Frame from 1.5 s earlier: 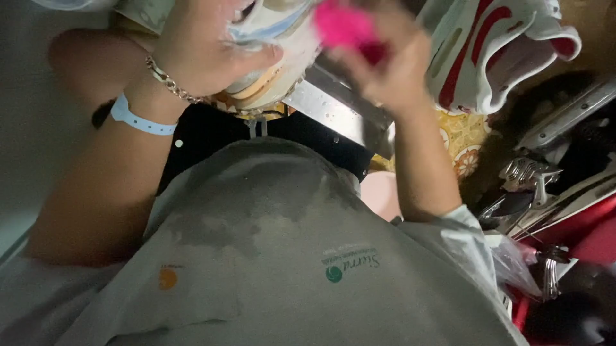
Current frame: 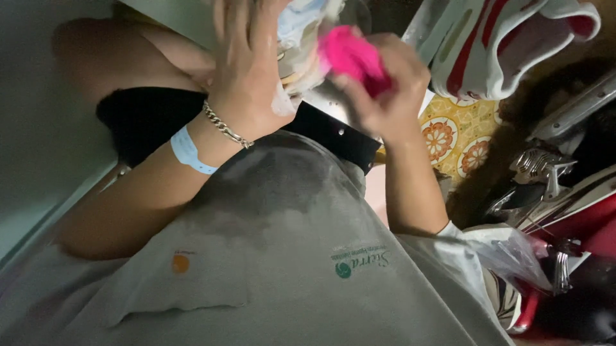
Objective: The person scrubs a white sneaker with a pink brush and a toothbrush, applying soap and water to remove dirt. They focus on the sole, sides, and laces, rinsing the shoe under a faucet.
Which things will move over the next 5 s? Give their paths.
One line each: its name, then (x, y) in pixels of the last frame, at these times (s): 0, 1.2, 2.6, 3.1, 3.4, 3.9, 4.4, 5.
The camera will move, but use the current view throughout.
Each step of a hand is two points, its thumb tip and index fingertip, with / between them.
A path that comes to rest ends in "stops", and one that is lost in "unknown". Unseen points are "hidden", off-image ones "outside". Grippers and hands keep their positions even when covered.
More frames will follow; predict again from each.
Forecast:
white and beige sneaker with blue stripe: (300, 43) (299, 32) (265, 73) (238, 63) (234, 69) (242, 63) stops
pink scrub brush: (354, 60) (328, 72) (324, 104) (317, 74) (336, 39) (342, 34) (319, 64) (355, 27)
left hand: (292, 83)/outside (286, 63)/outside (258, 138)/(225, 60) (187, 105)/(176, 72) (204, 115)/(203, 79) (230, 131)/(197, 67) (221, 134)/(189, 67) (234, 128)/(198, 71)
right hand: (336, 73)/(347, 61) (316, 93)/(327, 59) (308, 127)/(318, 86) (319, 77)/(317, 59) (314, 65)/(325, 41) (322, 62)/(329, 39) (309, 82)/(320, 42) (325, 56)/(331, 42)

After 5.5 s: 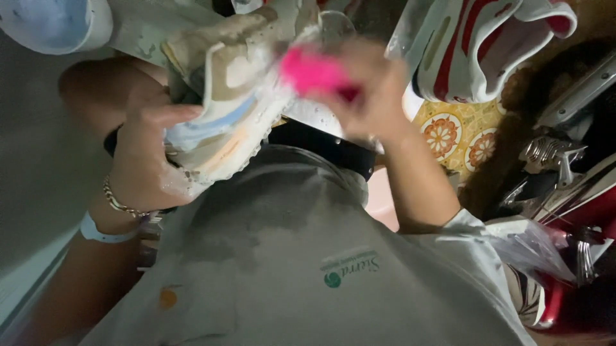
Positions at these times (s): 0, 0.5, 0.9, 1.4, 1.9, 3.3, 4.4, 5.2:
white and beige sneaker with blue stripe: (236, 94) (229, 77) (246, 63) (236, 75) (249, 65) (257, 71) (276, 47) (283, 78)
pink scrub brush: (318, 73) (327, 56) (334, 42) (342, 25) (363, 2) (377, 20) (355, 39) (380, 157)
left hand: (217, 152)/(195, 114) (207, 148)/(164, 59) (233, 140)/(214, 74) (217, 130)/(214, 77) (215, 122)/(226, 78) (218, 125)/(236, 84) (304, 109)/(251, 44) (386, 122)/(407, 79)
right hand: (305, 90)/(314, 74) (333, 42)/(328, 46) (331, 43)/(332, 48) (326, 44)/(332, 24) (336, 28)/(344, 13) (349, 48)/(355, 34) (349, 38)/(355, 9) (372, 176)/(382, 118)

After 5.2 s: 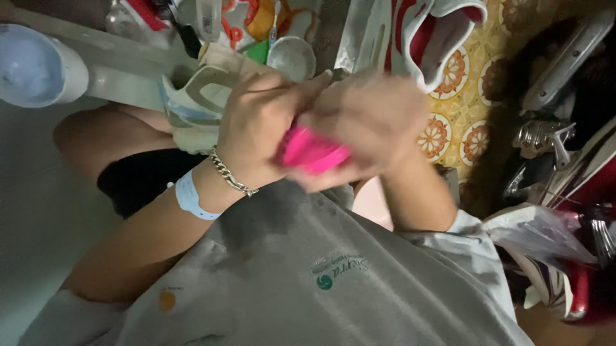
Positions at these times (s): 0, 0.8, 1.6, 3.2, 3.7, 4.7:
white and beige sneaker with blue stripe: (219, 96) (228, 52) (266, 64) (146, 29) (182, 13) (189, 7)
pink scrub brush: (313, 151) (328, 114) (360, 49) (297, 62) (284, 35) outside
left hand: (323, 120)/(329, 80) (297, 102)/(316, 90) (297, 80)/(278, 25) (182, 34)/outside outside outside
right hand: (306, 168)/(311, 116) (310, 112)/(333, 82) (362, 41)/(367, 27) (297, 67)/(304, 71) (278, 54)/(284, 34) outside

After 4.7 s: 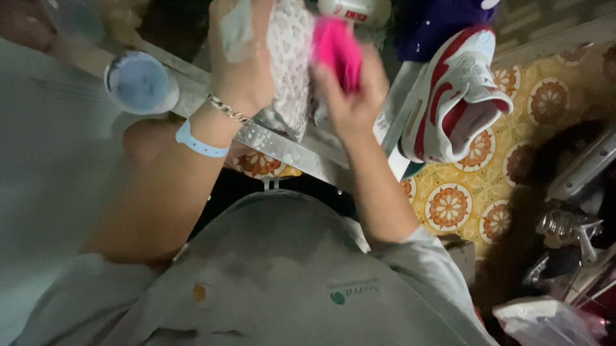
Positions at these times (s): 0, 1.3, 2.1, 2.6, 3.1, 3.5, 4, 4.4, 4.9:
white and beige sneaker with blue stripe: (282, 62) (227, 109) (225, 140) (217, 154) (228, 140) (222, 143) (223, 141) (247, 152) (237, 136)
pink scrub brush: (337, 53) (292, 124) (313, 89) (255, 145) (316, 84) (290, 84) (295, 121) (295, 126) (290, 105)
left hand: (259, 5)/outside (223, 80)/(197, 81) (219, 170)/(182, 155) (212, 180)/(194, 166) (188, 150)/(175, 154) (201, 158)/(179, 158) (185, 160)/(181, 156) (237, 187)/(225, 167) (190, 146)/(187, 130)
right hand: (319, 62)/(336, 45) (280, 142)/(293, 115) (302, 98)/(310, 83) (244, 171)/(251, 145) (303, 91)/(313, 87) (279, 97)/(283, 100) (284, 137)/(287, 123) (286, 142)/(291, 121) (266, 136)/(279, 107)

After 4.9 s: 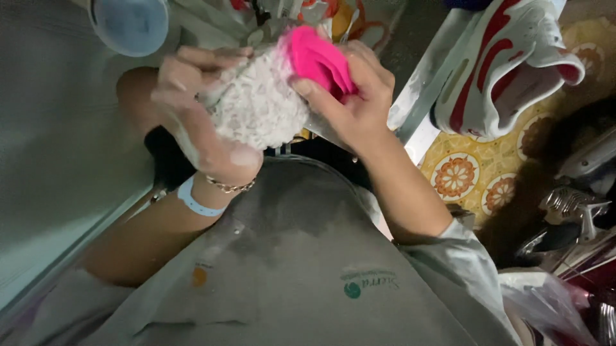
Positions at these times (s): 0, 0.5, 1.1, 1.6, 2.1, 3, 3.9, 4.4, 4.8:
white and beige sneaker with blue stripe: (255, 98) (254, 87) (245, 82) (256, 83) (255, 84) (293, 89) (289, 94) (299, 93) (315, 101)
pink scrub brush: (320, 61) (296, 124) (277, 124) (334, 69) (377, 27) (363, 65) (335, 102) (341, 147) (328, 188)
left hand: (198, 108)/(194, 87) (213, 121)/(205, 63) (201, 69)/(224, 62) (250, 158)/(220, 122) (253, 153)/(233, 122) (283, 161)/(274, 161) (282, 160)/(275, 162) (307, 147)/(269, 85) (331, 143)/(294, 83)
right hand: (288, 99)/(306, 63) (279, 143)/(301, 103) (265, 138)/(287, 106) (348, 77)/(351, 80) (358, 45)/(367, 33) (347, 82)/(355, 67) (338, 98)/(339, 90) (332, 167)/(348, 160) (331, 199)/(347, 170)

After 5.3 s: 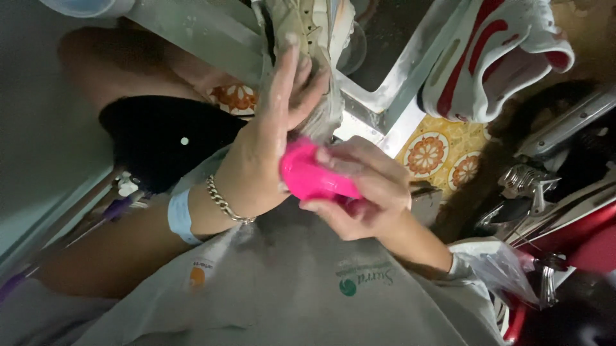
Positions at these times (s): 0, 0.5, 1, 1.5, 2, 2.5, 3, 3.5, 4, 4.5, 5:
white and beige sneaker with blue stripe: (310, 69) (300, 72) (284, 77) (292, 45) (298, 47) (282, 50) (291, 78) (304, 63) (292, 74) (294, 74) (303, 76)
pink scrub brush: (318, 176) (328, 140) (366, 57) (354, 39) (378, 38) (408, 36) (346, 47) (320, 68) (326, 61) (362, 42) (388, 35)
left hand: (327, 124)/(279, 72) (302, 141)/(250, 60) (279, 156)/(274, 104) (292, 48)/outside (295, 62)/(300, 16) (291, 54)/(285, 4) (315, 83)/(332, 33) (306, 80)/(317, 55) (292, 68)/(299, 72) (307, 93)/(317, 66) (314, 91)/(343, 32)
right hand: (320, 174)/(326, 180) (326, 145)/(327, 123) (348, 67)/(358, 60) (333, 51)/(350, 19) (337, 59)/(330, 55) (383, 50)/(416, 10) (328, 67)/(337, 40) (318, 80)/(322, 49) (326, 70)/(334, 37) (349, 65)/(354, 47) (355, 66)/(366, 39)

